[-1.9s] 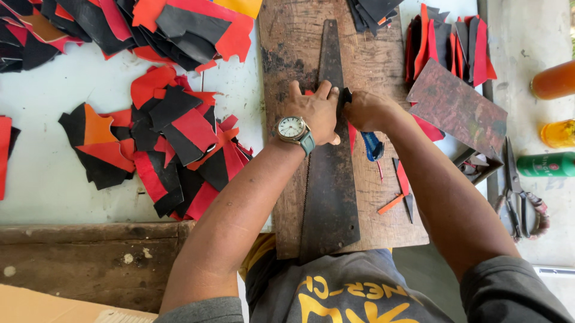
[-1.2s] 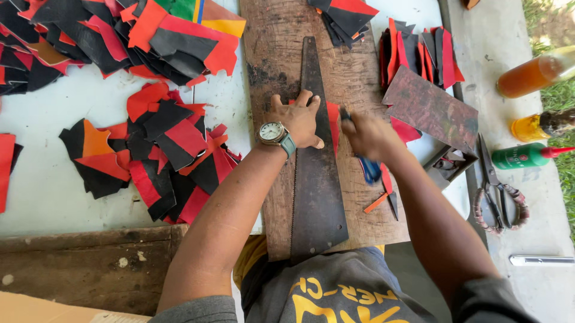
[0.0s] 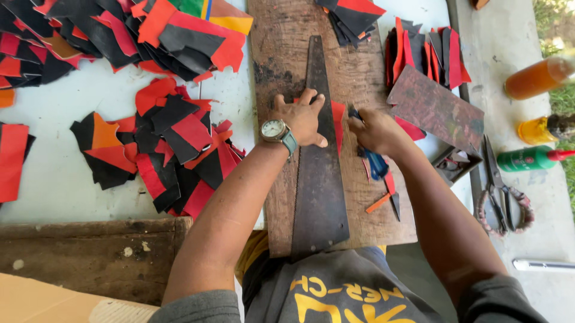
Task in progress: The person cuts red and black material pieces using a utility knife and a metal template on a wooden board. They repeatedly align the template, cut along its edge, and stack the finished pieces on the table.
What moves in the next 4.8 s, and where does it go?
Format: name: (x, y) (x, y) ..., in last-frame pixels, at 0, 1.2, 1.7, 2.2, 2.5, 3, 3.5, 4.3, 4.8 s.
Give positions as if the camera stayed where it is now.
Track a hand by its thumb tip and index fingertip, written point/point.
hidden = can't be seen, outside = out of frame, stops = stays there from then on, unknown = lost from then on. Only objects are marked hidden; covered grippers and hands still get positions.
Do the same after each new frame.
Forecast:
dark saw blade: (319, 164) (306, 167) (286, 172) (296, 179) stops
blue utility knife: (371, 157) (384, 150) (390, 174) (438, 190) (437, 197) stops
rectangular metal template: (437, 109) (437, 109) (437, 109) (437, 109) (437, 109) (443, 98) (387, 159) (385, 147) (385, 152)
black leather piece with red-orange corner border: (299, 101) (299, 101) (311, 129) (348, 110) (333, 112) (319, 124) (346, 114) (331, 115) (328, 116)
thin red leather strip: (339, 123) (340, 134) (365, 134) stops
left hand: (323, 145)/(320, 96) (300, 151)/(295, 99) (303, 120)/(299, 102) (332, 89)/(329, 68) (328, 123)/(331, 111) (307, 112)/(313, 106) (323, 119)/(335, 117) (320, 126)/(336, 128) (308, 125)/(317, 127)
right hand: (351, 122)/(362, 126) (354, 135)/(364, 132) (345, 172)/(361, 151) (341, 142)/(349, 117) (385, 132)/(408, 99) (458, 97)/(460, 89) (377, 136)/(378, 127) (384, 123)/(388, 115) (380, 129)/(382, 122)

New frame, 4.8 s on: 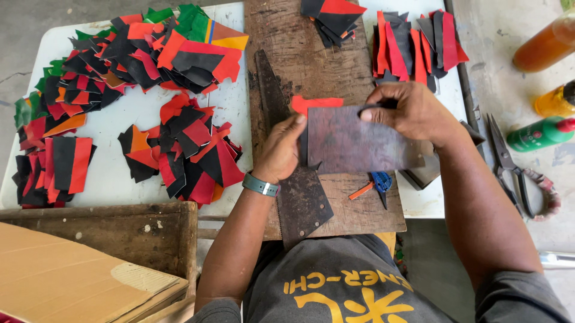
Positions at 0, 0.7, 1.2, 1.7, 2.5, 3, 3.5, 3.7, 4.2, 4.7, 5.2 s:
rectangular metal template: (368, 139) (332, 182) stops
black leather piece with red-orange corner border: (310, 109) (297, 116) (312, 113) (311, 118) (319, 123) (309, 126) (317, 119) (308, 111) (309, 125) stops
narrow crimson and black leather piece: hidden (418, 53) (415, 49) (386, 107) (368, 111) (378, 101) (342, 137) (335, 132) (346, 117) (345, 119) (341, 118)
left hand: (298, 120)/(309, 122) (267, 103)/(291, 97) (282, 90)/(294, 104) (283, 105)/(304, 110) (306, 116)/(313, 109) (295, 117)/(304, 110) (323, 136)/(319, 127) (308, 110)/(314, 107) (298, 115)/(307, 112) (296, 114)/(306, 107) (306, 120)/(310, 114)
right hand: (364, 117)/(369, 111) (409, 108)/(410, 102) (390, 72)/(402, 62) (435, 107)/(426, 94) (375, 115)/(374, 117) (383, 107)/(392, 84) (365, 147)/(361, 125) (352, 140)/(348, 126) (352, 137)/(348, 119) (350, 139)/(345, 124) (350, 135)/(338, 120)

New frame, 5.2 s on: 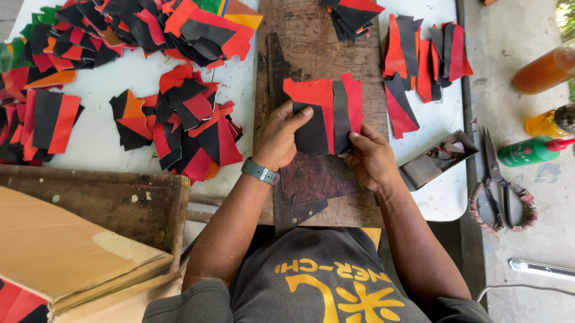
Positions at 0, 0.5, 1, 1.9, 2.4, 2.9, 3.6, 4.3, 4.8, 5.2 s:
black leather piece with red-orange corner border: (312, 115) (330, 122) (337, 105) (305, 28) (306, 23) (331, 13) (337, 3) stops
narrow crimson and black leather piece: (348, 112) (349, 123) (350, 106) (327, 37) (327, 33) (352, 11) (358, 3) stops
black leather piece with crimson patch: (192, 104) hidden hidden hidden hidden hidden hidden (194, 102) (209, 99) (211, 103)
left hand: (311, 110)/(316, 104) (330, 121)/(333, 109) (330, 112)/(324, 99) (303, 33)/(304, 23) (301, 32)/(303, 21) (330, 20)/(320, 16) (283, 6)/outside (197, 114)/(173, 109) (213, 122)/(191, 98) (215, 120)/(198, 111)
right hand: (353, 131)/(341, 115) (351, 129)/(344, 107) (349, 122)/(355, 97) (360, 48)/outside (360, 50)/(367, 13) (355, 56)/(360, 26) (357, 85)/(364, 66) (303, 195)/(305, 151) (317, 181)/(319, 147) (317, 180)/(323, 146)

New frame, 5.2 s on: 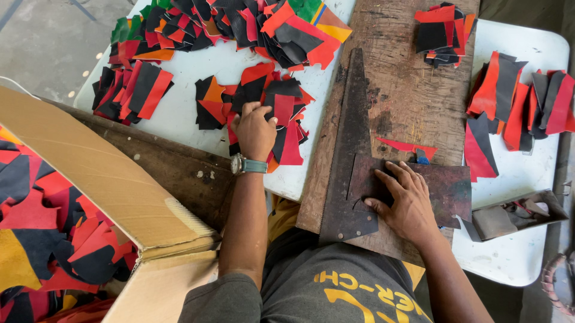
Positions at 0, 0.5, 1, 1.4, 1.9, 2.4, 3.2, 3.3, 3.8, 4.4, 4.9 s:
rectangular metal template: (410, 190) (410, 190) (410, 190) (388, 188) (515, 174) (515, 174) (515, 174) (515, 174) (515, 158) (437, 162) (434, 160)
thin red leather strip: (408, 147) (408, 147) (408, 147) (408, 147) (408, 147) (426, 230) (419, 268) stops
black leather piece with crimson patch: (282, 103) (288, 88) (384, 125) (333, 110) (320, 109) (334, 115) (325, 122) (337, 128) (373, 139) (379, 152) (382, 149)
left hand: (278, 120)/(265, 108) (276, 103)/(268, 101) (360, 127)/(363, 111) (325, 111)/(326, 109) (314, 112)/(314, 114) (317, 110)/(322, 109) (310, 113)/(316, 113) (321, 118)/(328, 117) (358, 124)/(370, 122) (382, 133)/(396, 135) (382, 135)/(397, 135)
right hand: (366, 201)/(380, 169) (354, 200)/(365, 169) (385, 153)/(389, 148) (400, 181)/(416, 152) (416, 154)/(427, 141) (410, 192)/(406, 173) (426, 178)/(430, 163) (464, 175)/(494, 144) (536, 143)/(540, 139) (434, 139)/(439, 129) (438, 141)/(441, 132)

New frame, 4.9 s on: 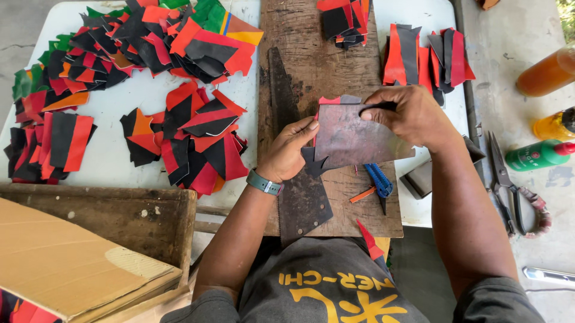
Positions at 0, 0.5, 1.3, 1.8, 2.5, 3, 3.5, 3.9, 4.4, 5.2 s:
dark saw blade: (299, 175) (299, 175) (299, 175) (299, 175) (296, 158) (351, 153) (308, 150) (339, 147) (310, 151) (316, 149)
rectangular metal template: (365, 135) (368, 135) (361, 133) (406, 127) (412, 125) stops
black leather piece with crimson patch: (319, 137) (317, 139) (318, 134) (316, 136) (271, 167) (310, 116) (329, 129) (311, 117) (301, 101) (301, 101)
left hand: (315, 124)/(330, 121) (317, 124)/(330, 115) (313, 129)/(325, 118) (302, 125)/(308, 124) (259, 159)/(268, 154) (304, 109)/(302, 108) (299, 114)/(293, 94) (308, 143)/(304, 116) (316, 140)/(316, 112) (321, 135)/(318, 106)
right hand: (364, 117)/(365, 108) (358, 114)/(362, 102) (358, 117)/(366, 88) (403, 106)/(420, 70) (325, 197)/(327, 175) (382, 192)/(372, 174) (331, 198)/(336, 167) (373, 195)/(377, 161) (332, 202)/(338, 171) (338, 200)/(343, 171)

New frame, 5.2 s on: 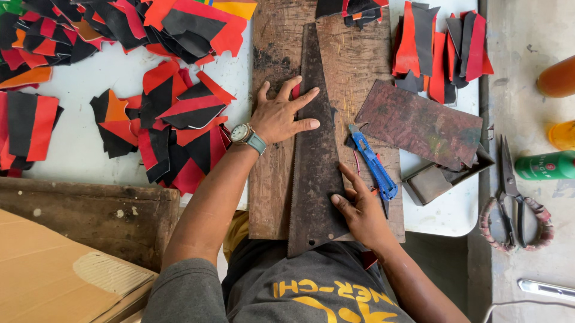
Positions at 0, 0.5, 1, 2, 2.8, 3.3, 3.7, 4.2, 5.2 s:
dark saw blade: (315, 154) (316, 155) (318, 155) (326, 153) (325, 154) (327, 153) (326, 155) (326, 154) (294, 160)
blue utility knife: (374, 163) (368, 152) (372, 146) (362, 138) (368, 132) (371, 156) (375, 149) (368, 143) (353, 193)
black leather piece with crimson patch: (297, 92) (297, 92) (297, 92) hidden hidden hidden hidden hidden (314, 105)
left hand: (318, 125)/(316, 92) (318, 128)/(316, 92) (320, 121)/(318, 90) (325, 132)/(325, 77) (325, 129)/(325, 75) (328, 130)/(327, 76) (325, 128)/(324, 75) (326, 130)/(325, 76) (312, 98)/(304, 76)
right hand: (333, 197)/(340, 166) (368, 160)/(381, 134) (363, 127)/(371, 120) (340, 107)/(356, 112) (347, 97)/(359, 98) (349, 129)/(357, 129) (353, 120)/(365, 123) (348, 119)/(354, 120) (330, 120)/(335, 105)

